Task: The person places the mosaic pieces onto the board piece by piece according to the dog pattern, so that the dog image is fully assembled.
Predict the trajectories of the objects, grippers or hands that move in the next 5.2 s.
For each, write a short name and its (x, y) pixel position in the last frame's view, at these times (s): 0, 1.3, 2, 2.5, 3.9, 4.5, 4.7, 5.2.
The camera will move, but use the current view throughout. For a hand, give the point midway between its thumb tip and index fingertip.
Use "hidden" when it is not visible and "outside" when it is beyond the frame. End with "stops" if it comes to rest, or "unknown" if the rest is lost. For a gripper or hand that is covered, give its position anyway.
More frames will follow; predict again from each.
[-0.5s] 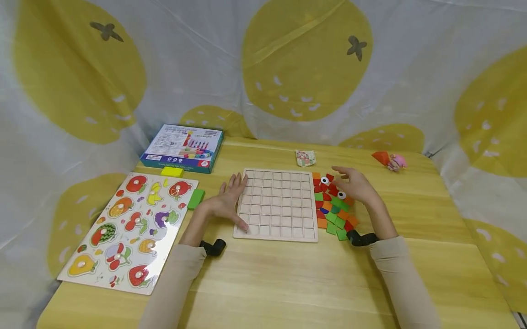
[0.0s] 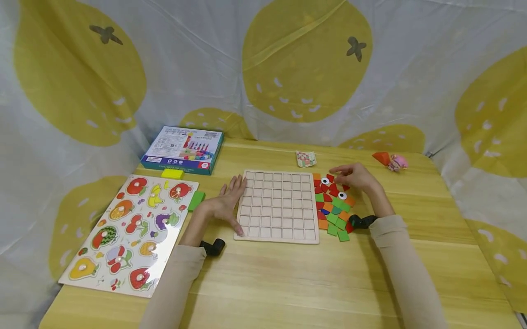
red quarter-circle tile: (330, 178) (331, 178) (329, 178) (287, 173) (277, 177) stops
right hand: (328, 176) (330, 178) (326, 179) (283, 174) (304, 170) (317, 170) (319, 170) (320, 173)

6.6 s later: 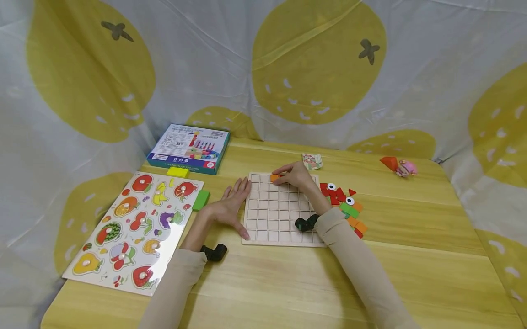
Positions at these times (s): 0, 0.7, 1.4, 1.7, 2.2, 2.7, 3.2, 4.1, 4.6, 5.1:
red quarter-circle tile: (324, 186) (324, 185) (325, 184) (328, 180) (325, 179) (328, 179) (325, 180) (326, 178) (278, 177) (264, 179)
right hand: (268, 178) (289, 172) (324, 181) (323, 180) (320, 180) (322, 178) (318, 180) (321, 179) (273, 179) (259, 178)

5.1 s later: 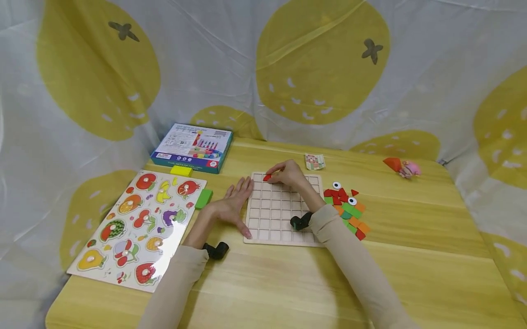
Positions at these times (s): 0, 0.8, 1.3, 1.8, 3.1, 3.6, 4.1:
red quarter-circle tile: (342, 193) (342, 193) (346, 191) (348, 187) (259, 185) stops
right hand: (262, 178) (332, 182) (339, 188) (345, 186) (253, 185) (252, 185) (296, 179)

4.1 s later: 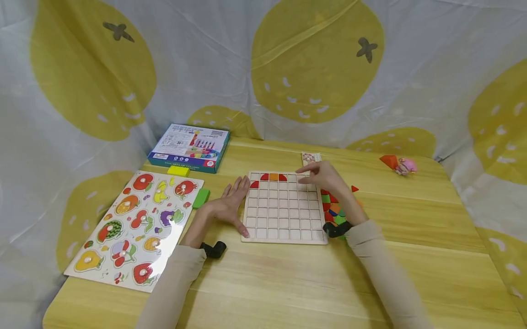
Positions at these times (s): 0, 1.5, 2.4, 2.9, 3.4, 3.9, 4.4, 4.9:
green square tile: hidden (346, 197) (257, 193) stops
right hand: (292, 178) (340, 198) (252, 193) (249, 193) (281, 188) (333, 197) (340, 190) (337, 190)

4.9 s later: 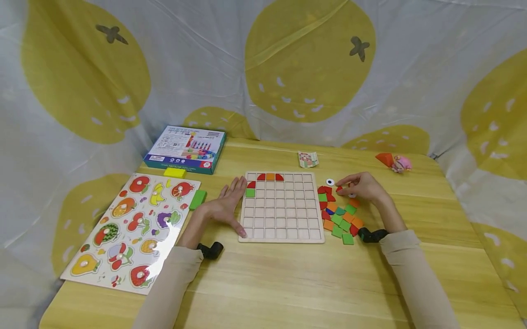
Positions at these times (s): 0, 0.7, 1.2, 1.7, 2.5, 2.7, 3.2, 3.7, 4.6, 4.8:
red quarter-circle tile: (339, 188) (341, 191) (339, 192) (280, 196) (250, 201) stops
right hand: (333, 189) (336, 192) (333, 192) (274, 197) (243, 202) (241, 203) (291, 186) (327, 183) stops

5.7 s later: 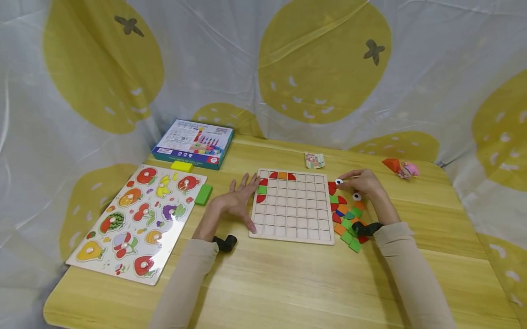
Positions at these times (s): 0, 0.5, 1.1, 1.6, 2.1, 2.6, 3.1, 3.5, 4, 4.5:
white eye tile: (339, 182) (338, 176) (273, 182) stops
small red triangle tile: (358, 188) (358, 188) (358, 188) (358, 188) (358, 188) (358, 188) (356, 186) (353, 185) (319, 180) (284, 183)
right hand: (334, 182) (330, 177) (266, 183) (266, 182) (321, 180) (354, 193) (352, 185) (349, 184) (314, 180) (278, 184)

